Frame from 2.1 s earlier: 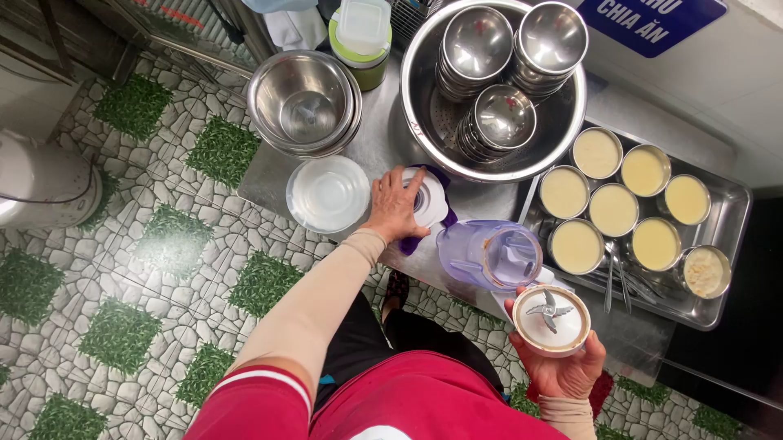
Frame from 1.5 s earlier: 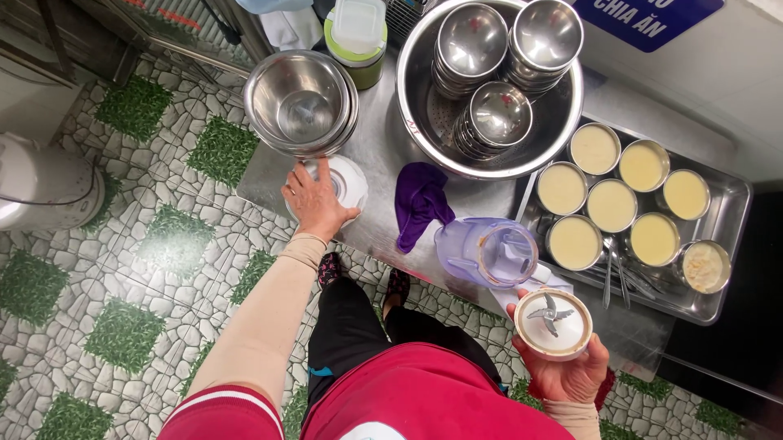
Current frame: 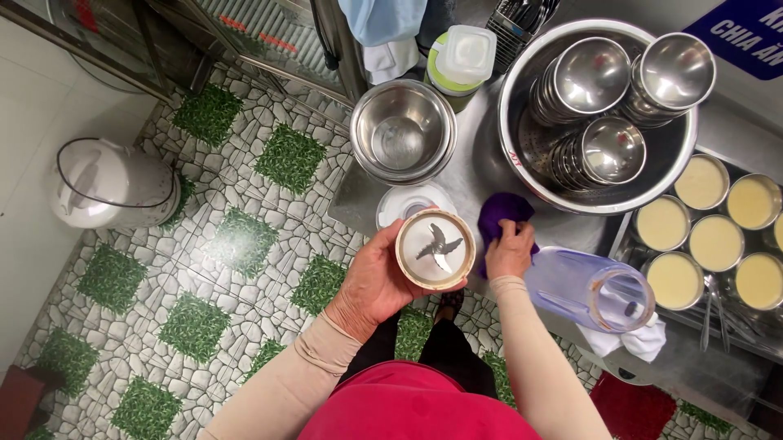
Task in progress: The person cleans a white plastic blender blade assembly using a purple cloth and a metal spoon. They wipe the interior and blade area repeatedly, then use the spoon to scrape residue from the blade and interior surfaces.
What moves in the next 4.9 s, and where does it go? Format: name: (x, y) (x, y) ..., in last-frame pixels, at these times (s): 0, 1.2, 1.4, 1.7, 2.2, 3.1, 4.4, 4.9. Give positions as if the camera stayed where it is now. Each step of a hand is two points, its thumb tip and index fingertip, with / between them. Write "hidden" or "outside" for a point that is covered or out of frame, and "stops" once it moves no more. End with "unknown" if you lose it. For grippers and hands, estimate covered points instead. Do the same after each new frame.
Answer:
white blender blade assembly: (436, 248) (541, 411) (535, 391) (529, 374) (511, 379) (478, 359) (482, 347) (483, 331)
purple cloth: (503, 220) (552, 350) (538, 331) (549, 325) (512, 313) (535, 387) (504, 379) (506, 354)
left hand: (405, 212)/(437, 209) (551, 349)/(582, 374) (521, 332)/(561, 326) (487, 345)/(525, 316) (475, 331)/(512, 328) (432, 317)/(480, 312) (428, 346)/(458, 294) (439, 319)/(467, 288)
right hand: (495, 241)/(501, 224) (553, 348)/(554, 343) (552, 337)/(557, 334) (565, 323)/(568, 319) (541, 330)/(541, 332) (542, 395)/(538, 361) (505, 382)/(512, 369) (511, 355)/(511, 348)

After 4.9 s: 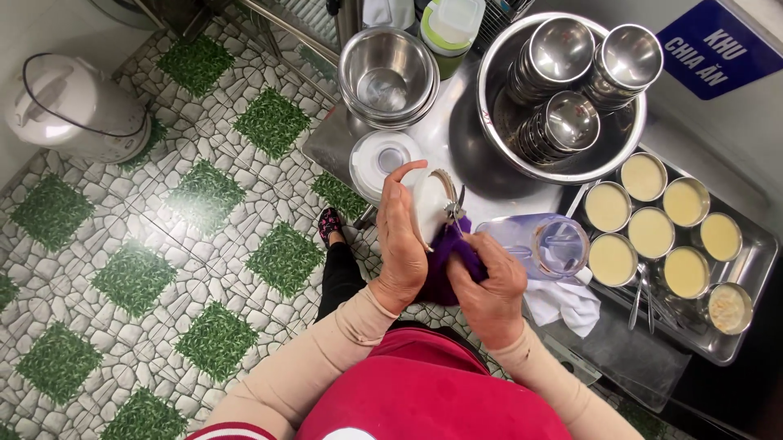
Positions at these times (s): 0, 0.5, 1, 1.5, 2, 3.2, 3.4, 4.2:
white blender blade assembly: (432, 207) (438, 212) (440, 213) (432, 205) (439, 223) (454, 205) (452, 205) (429, 204)
purple cloth: (450, 257) (468, 233) (471, 240) (471, 263) (489, 234) (470, 252) (476, 230) (460, 239)
left hand: (392, 186)/(423, 165) (400, 193)/(427, 168) (398, 191)/(429, 165) (383, 186)/(417, 155) (419, 168)/(448, 156) (442, 184)/(463, 154) (446, 182)/(459, 156) (407, 170)/(425, 153)
right hand: (454, 251)/(455, 242) (463, 241)/(464, 224) (469, 248)/(472, 230) (482, 244)/(484, 229) (468, 214)/(472, 186) (489, 209)/(476, 199) (482, 199)/(479, 205) (455, 256)/(449, 234)

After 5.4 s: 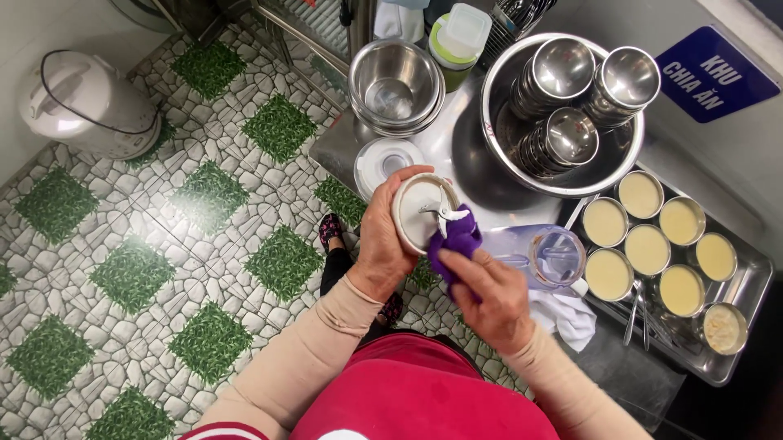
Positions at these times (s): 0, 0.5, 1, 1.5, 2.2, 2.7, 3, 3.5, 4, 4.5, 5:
white blender blade assembly: (425, 213) (426, 231) (419, 231) (433, 212) (422, 222) (420, 229) (430, 216) (427, 217) (429, 228) (458, 244) (409, 207)
purple cloth: (454, 244) (467, 242) (453, 240) (455, 247) (442, 248) (449, 218) (444, 250) (454, 239) (472, 231) (476, 251) (479, 247)
left hand: (393, 180)/(424, 168) (409, 191)/(440, 188) (395, 196)/(425, 191) (406, 206)/(410, 176) (396, 195)/(422, 185) (413, 187)/(443, 193) (409, 183)/(436, 185) (407, 181)/(434, 186) (412, 201)/(432, 203) (462, 218)/(470, 226) (351, 179)/(425, 192)
right hand: (454, 275)/(441, 254) (477, 276)/(458, 264) (456, 266)/(442, 250) (451, 265)/(447, 239) (449, 282)/(424, 273) (467, 251)/(456, 242) (444, 274)/(433, 252) (462, 264)/(445, 243) (444, 236)/(472, 203) (486, 197)/(482, 193) (509, 217)/(511, 205)

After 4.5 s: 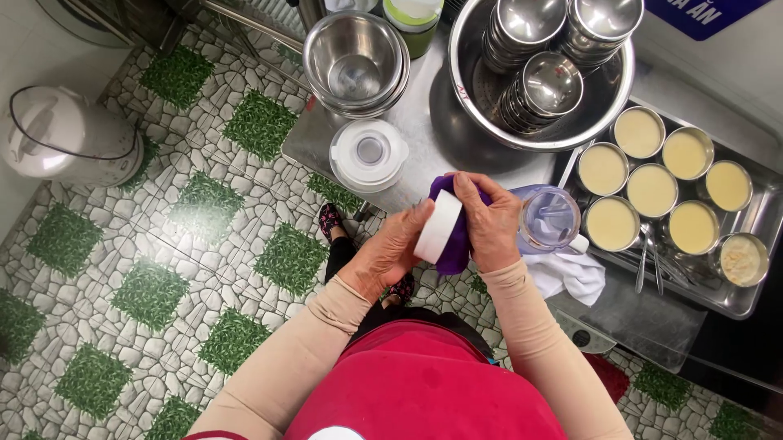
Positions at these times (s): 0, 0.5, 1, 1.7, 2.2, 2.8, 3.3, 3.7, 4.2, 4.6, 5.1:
white blender blade assembly: (437, 227) (376, 199) (392, 205) (386, 208) (382, 209) (377, 212) (370, 215) (361, 219) (370, 224) (384, 224) (377, 225)
purple cloth: (456, 232) (456, 229) (430, 210) (398, 272) (415, 204) (407, 216) (396, 210) (402, 240) (397, 229) (412, 229) (410, 241)
left hand: (436, 200)/(449, 206) (308, 181)/(392, 180) (343, 182)/(403, 175) (365, 209)/(391, 221) (332, 189)/(382, 170) (331, 195)/(382, 175) (349, 217)/(374, 226) (318, 206)/(358, 184) (350, 229)/(378, 212) (370, 247)/(385, 220) (381, 244)/(371, 186)
right hand: (457, 173)/(453, 169) (483, 192)/(484, 178) (421, 230)/(417, 202) (403, 246)/(387, 223) (420, 245)/(399, 232) (413, 239)/(393, 218) (396, 250)/(375, 228) (416, 230)/(401, 231) (385, 227)/(378, 205) (394, 218)/(388, 213) (392, 218)/(396, 214)

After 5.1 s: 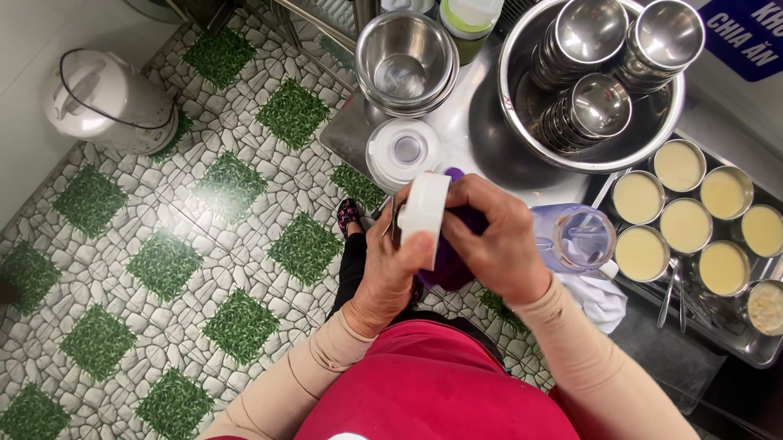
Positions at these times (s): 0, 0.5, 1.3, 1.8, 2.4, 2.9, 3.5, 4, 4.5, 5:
white blender blade assembly: (422, 219) (422, 220) (422, 225) (417, 217) (413, 218) (431, 214) (417, 196) (424, 197) (419, 209) (418, 209)
purple cloth: (453, 238) (450, 221) (457, 226) (468, 240) (455, 206) (466, 245) (454, 202) (455, 215) (445, 269) (435, 275)
left hand: (428, 237)/(417, 180) (409, 209)/(385, 205) (388, 197)/(430, 191) (375, 192)/(422, 183) (389, 209)/(428, 188) (446, 262)/(418, 164) (398, 197)/(435, 180) (437, 202)/(425, 155) (454, 243)/(393, 152) (446, 247)/(394, 152)
right hand: (438, 213)/(443, 210) (435, 222)/(431, 217) (443, 244)/(440, 243) (458, 229)/(455, 220) (425, 233)/(421, 233) (442, 222)/(445, 226) (431, 217)/(426, 217) (441, 214)/(443, 216) (429, 210)/(435, 205) (421, 226)/(432, 214)

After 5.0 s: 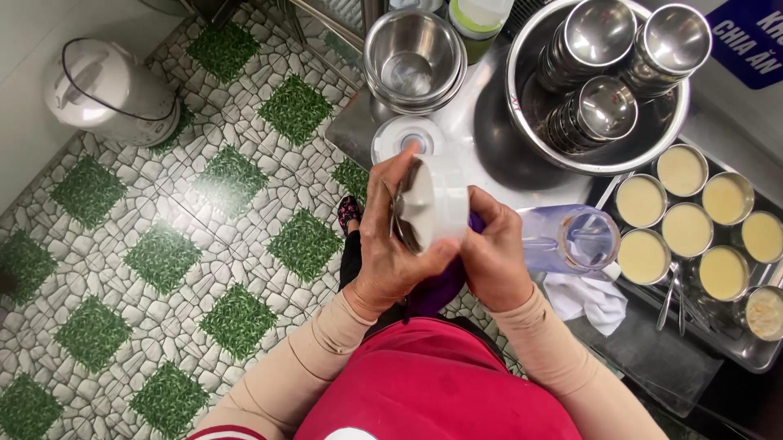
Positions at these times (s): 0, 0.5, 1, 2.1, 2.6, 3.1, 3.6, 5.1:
white blender blade assembly: (432, 204) (414, 188) (421, 195) (397, 192) (412, 201) (416, 202) (417, 201) (419, 213)
purple cloth: (444, 271) (440, 232) (459, 197) (453, 240) (452, 208) (437, 253) (452, 195) (459, 205)
left hand: (459, 243)/(409, 146) (375, 175)/(419, 162) (399, 196)/(436, 182) (348, 169)/(402, 154) (372, 195)/(416, 175) (406, 195)/(430, 192) (409, 201)/(439, 194) (414, 182)/(425, 168)
right hand: (432, 221)/(443, 211) (424, 254)/(420, 229) (443, 244)/(420, 224) (443, 237)/(458, 192) (425, 232)/(421, 222) (430, 235)/(426, 225) (433, 231)/(421, 228) (428, 256)/(421, 248)

